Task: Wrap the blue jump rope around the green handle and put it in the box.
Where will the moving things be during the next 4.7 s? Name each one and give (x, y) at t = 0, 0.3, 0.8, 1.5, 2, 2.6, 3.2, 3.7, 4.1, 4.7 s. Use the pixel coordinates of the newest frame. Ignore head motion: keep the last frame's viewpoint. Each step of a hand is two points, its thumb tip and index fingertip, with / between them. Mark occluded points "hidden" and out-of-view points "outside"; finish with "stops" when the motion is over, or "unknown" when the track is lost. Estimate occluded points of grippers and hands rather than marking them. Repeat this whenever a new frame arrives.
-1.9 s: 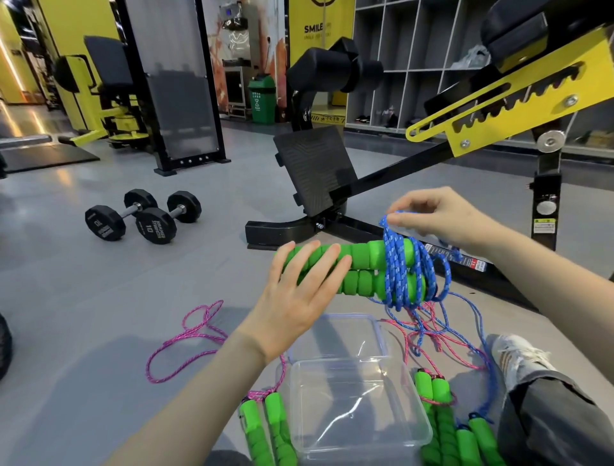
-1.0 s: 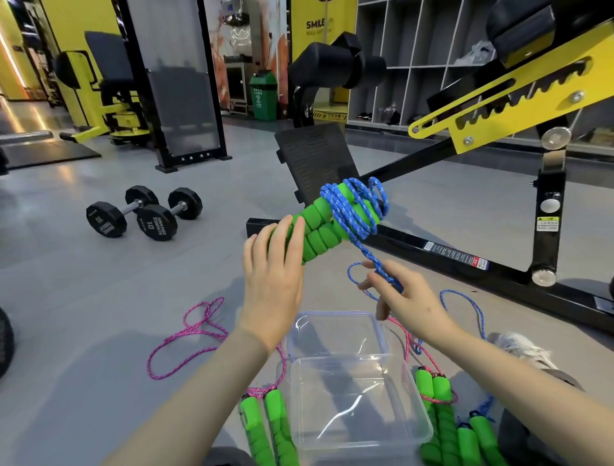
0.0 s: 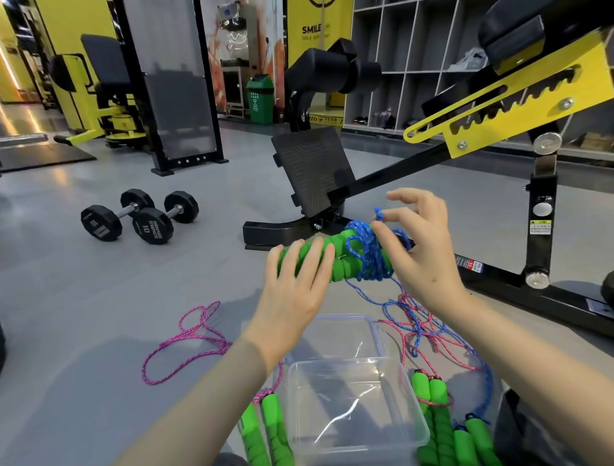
blue jump rope with green handles: (341, 256) (341, 257) (342, 256) (335, 262) (335, 262) (343, 265) (345, 272) (351, 303) (372, 331) (354, 388)
left hand: (300, 262)/(320, 243) (306, 261)/(324, 240) (299, 261)/(320, 240) (295, 267)/(314, 247) (288, 270)/(313, 246) (293, 272)/(318, 251) (292, 279)/(317, 256) (297, 299)/(325, 278) (332, 329)/(349, 312) (298, 429)/(333, 387)
right hand: (376, 223)/(375, 225) (373, 223)/(381, 231) (369, 224)/(389, 236) (378, 243)/(372, 243) (382, 243)/(373, 248) (380, 225)/(385, 226) (375, 234)/(369, 239) (377, 327)/(374, 271) (384, 354)/(389, 311) (373, 409)/(368, 380)

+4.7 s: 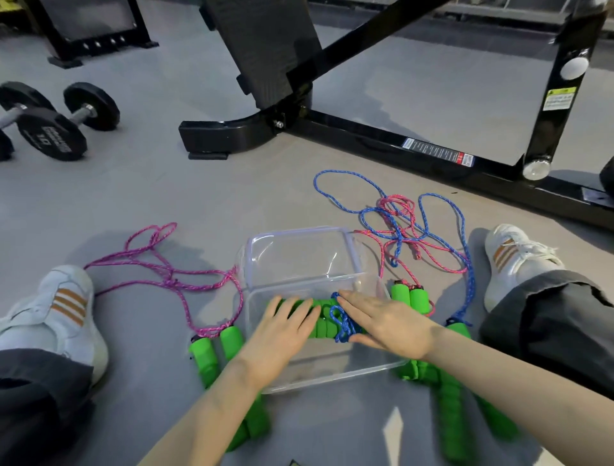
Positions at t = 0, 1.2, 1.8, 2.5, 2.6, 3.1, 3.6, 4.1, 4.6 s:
blue jump rope with green handles: (324, 319) (319, 311) (320, 310) (325, 346) stops
clear plastic box: (321, 336) (321, 336) (321, 336) (317, 326) (320, 328) (341, 334) (337, 336) (315, 319) (318, 320)
left hand: (263, 359)/(301, 311) (290, 330)/(313, 291) (293, 325)/(314, 287) (286, 312)/(282, 276) (288, 318)/(277, 289) (297, 399)/(295, 396) (292, 377)/(297, 319) (314, 366)/(270, 341) (321, 370)/(301, 325)
right hand: (347, 332)/(342, 300) (340, 325)/(341, 311) (339, 307)/(345, 304) (346, 364)/(338, 350) (354, 357)/(354, 351) (399, 331)/(401, 313) (383, 302)/(353, 274) (353, 324)/(371, 320) (365, 354)/(376, 295)

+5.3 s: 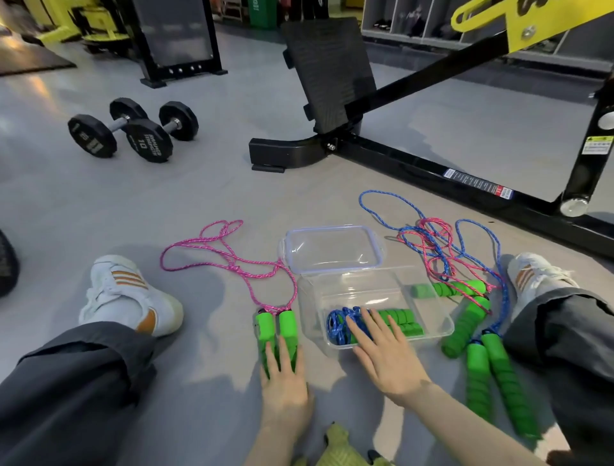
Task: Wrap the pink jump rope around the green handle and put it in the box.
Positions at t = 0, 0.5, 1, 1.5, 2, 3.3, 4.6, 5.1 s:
pink jump rope with green handles: (277, 341) (271, 357) (261, 380) (264, 379) (269, 328) (243, 197) hidden (299, 179)
clear plastic box: (372, 307) (385, 301) stops
left hand: (311, 435)/(295, 378) (258, 447)/(277, 362) (253, 430)/(276, 365) (240, 412)/(281, 374) (239, 355)/(284, 322) (192, 219)/(256, 191) unknown
right hand: (359, 340)/(353, 314) (315, 372)/(304, 330) (288, 388)/(266, 345) (292, 381)/(263, 343) (304, 343)/(274, 292) outside unknown

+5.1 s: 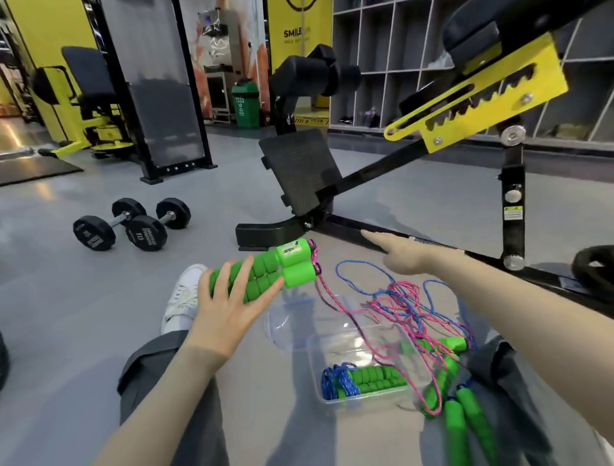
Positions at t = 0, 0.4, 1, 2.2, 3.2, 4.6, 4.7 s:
pink jump rope with green handles: (269, 271) (282, 266) (262, 277) (293, 265) (314, 290) (304, 284) (303, 283)
left hand: (234, 289)/(271, 267) (241, 286)/(283, 262) (230, 293)/(265, 272) (264, 278)/(298, 262) (279, 297)/(321, 286) (268, 304)/(310, 278) (267, 305)/(308, 277)
right hand: (391, 259)/(363, 231) (314, 306)/(310, 301) (404, 71)/(386, 72) (337, 296)/(329, 306) (342, 238)/(348, 246) (375, 320)/(382, 326) (379, 318)/(388, 322)

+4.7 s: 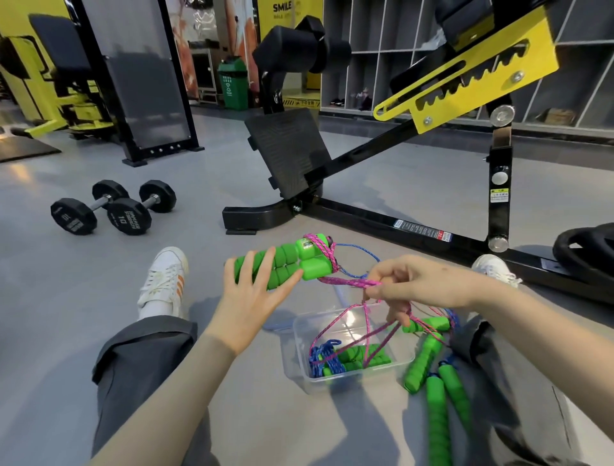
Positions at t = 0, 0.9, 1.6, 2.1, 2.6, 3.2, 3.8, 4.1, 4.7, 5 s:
pink jump rope with green handles: (286, 263) (325, 273) (289, 226) (285, 216) (265, 198) (246, 190) (285, 149) (283, 186) (320, 260) (331, 240)
left hand: (249, 286)/(291, 258) (301, 274)/(334, 271) (259, 235)/(296, 221) (250, 229)/(289, 210) (231, 214)/(267, 192) (213, 215)/(247, 184) (251, 167)/(285, 147) (250, 203)/(285, 185) (284, 257)/(325, 256) (299, 237)/(336, 238)
right hand: (361, 296)/(370, 301) (359, 216)/(357, 220) (342, 259)/(328, 283) (340, 256)/(353, 263) (344, 186)/(348, 196) (328, 172)/(327, 179) (396, 59)/(382, 62) (368, 142)/(369, 153) (338, 176)/(373, 185) (359, 190)/(365, 209)

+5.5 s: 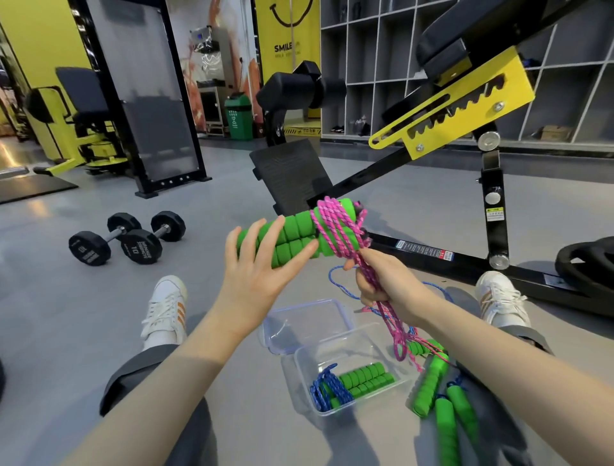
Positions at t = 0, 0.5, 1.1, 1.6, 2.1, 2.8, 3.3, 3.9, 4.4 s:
pink jump rope with green handles: (305, 234) (300, 219) (370, 242) (341, 229) (347, 267) (375, 259) (336, 238) (301, 246) (326, 277)
left hand: (271, 243)/(307, 229) (260, 241)/(303, 213) (340, 254)/(374, 237) (313, 245)/(340, 225) (314, 270)/(351, 262) (347, 260)/(376, 257) (298, 254)/(337, 231) (269, 264)/(301, 239) (299, 284)/(326, 272)
right hand: (356, 251)/(345, 270) (368, 237)/(371, 245) (423, 272)/(425, 279) (396, 265)/(397, 269) (361, 229)/(387, 240) (395, 255)/(395, 258) (383, 249)/(387, 276) (353, 310)/(341, 292) (368, 252)/(353, 252)

